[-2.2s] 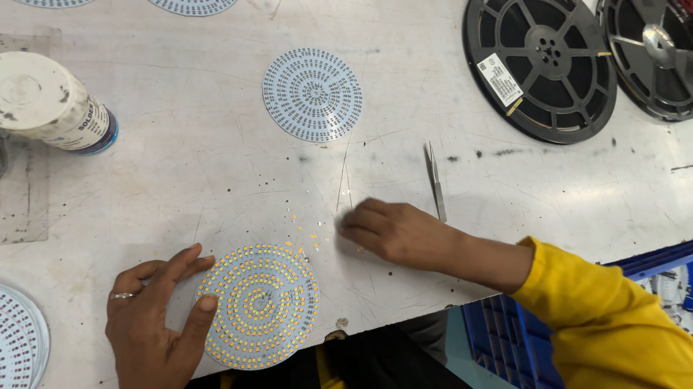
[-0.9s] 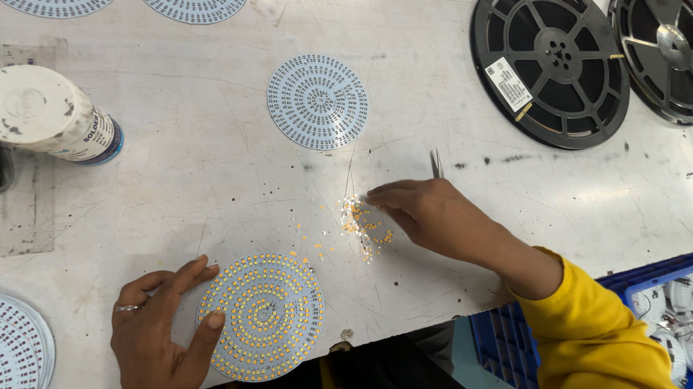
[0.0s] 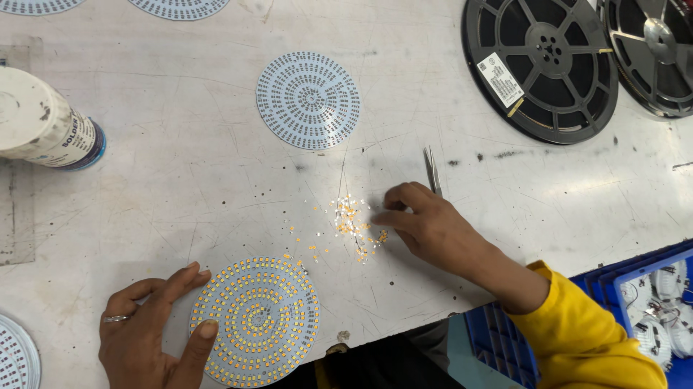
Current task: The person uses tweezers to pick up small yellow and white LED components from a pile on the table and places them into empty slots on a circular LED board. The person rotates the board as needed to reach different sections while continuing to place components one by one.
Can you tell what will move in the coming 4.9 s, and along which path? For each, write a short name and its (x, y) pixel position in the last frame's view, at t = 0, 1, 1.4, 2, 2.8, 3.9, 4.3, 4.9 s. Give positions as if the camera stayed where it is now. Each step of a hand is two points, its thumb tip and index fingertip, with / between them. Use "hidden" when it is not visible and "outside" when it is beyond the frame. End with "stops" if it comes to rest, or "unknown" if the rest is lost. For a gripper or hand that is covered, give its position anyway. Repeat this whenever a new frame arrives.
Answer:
left hand: (219, 315)/(193, 271) (218, 310)/(193, 267) (216, 309)/(192, 268) (215, 308)/(191, 267) (225, 311)/(200, 268) (233, 308)/(206, 267) (230, 307)/(203, 266) (226, 307)/(203, 267)
right hand: (392, 223)/(375, 217) (396, 206)/(367, 201) (404, 208)/(367, 204) (429, 190)/(398, 188) (378, 223)/(340, 203) (360, 202)/(348, 199) (364, 207)/(358, 201) (363, 205)/(359, 199)

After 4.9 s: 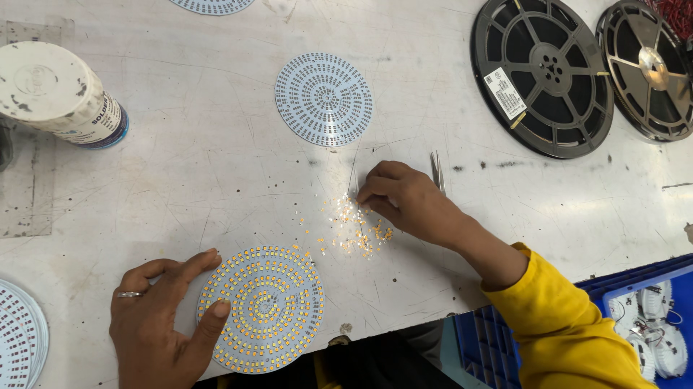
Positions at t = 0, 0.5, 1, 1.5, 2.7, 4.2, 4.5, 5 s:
left hand: (230, 296)/(209, 255) (230, 296)/(210, 256) (232, 297)/(210, 257) (233, 296)/(212, 256) (239, 295)/(216, 253) (246, 297)/(222, 255) stops
right hand: (368, 205)/(364, 199) (369, 184)/(362, 179) (356, 198)/(355, 190) (356, 189)/(355, 180) (357, 197)/(351, 190) (357, 177)/(350, 172) (356, 189)/(357, 182) (356, 180)/(352, 176)

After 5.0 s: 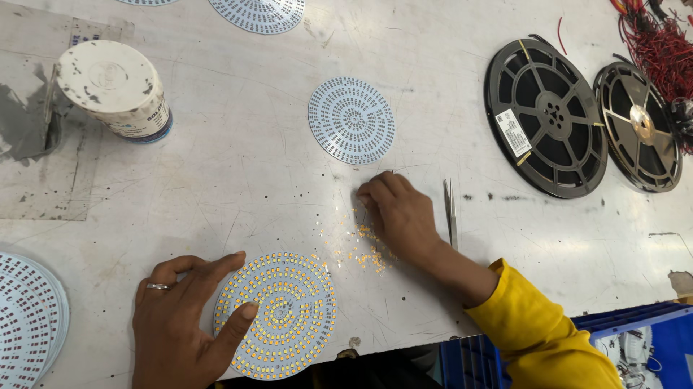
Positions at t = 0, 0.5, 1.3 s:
right hand: (368, 199)/(364, 195) (365, 209)/(366, 202) (361, 216)/(359, 210)

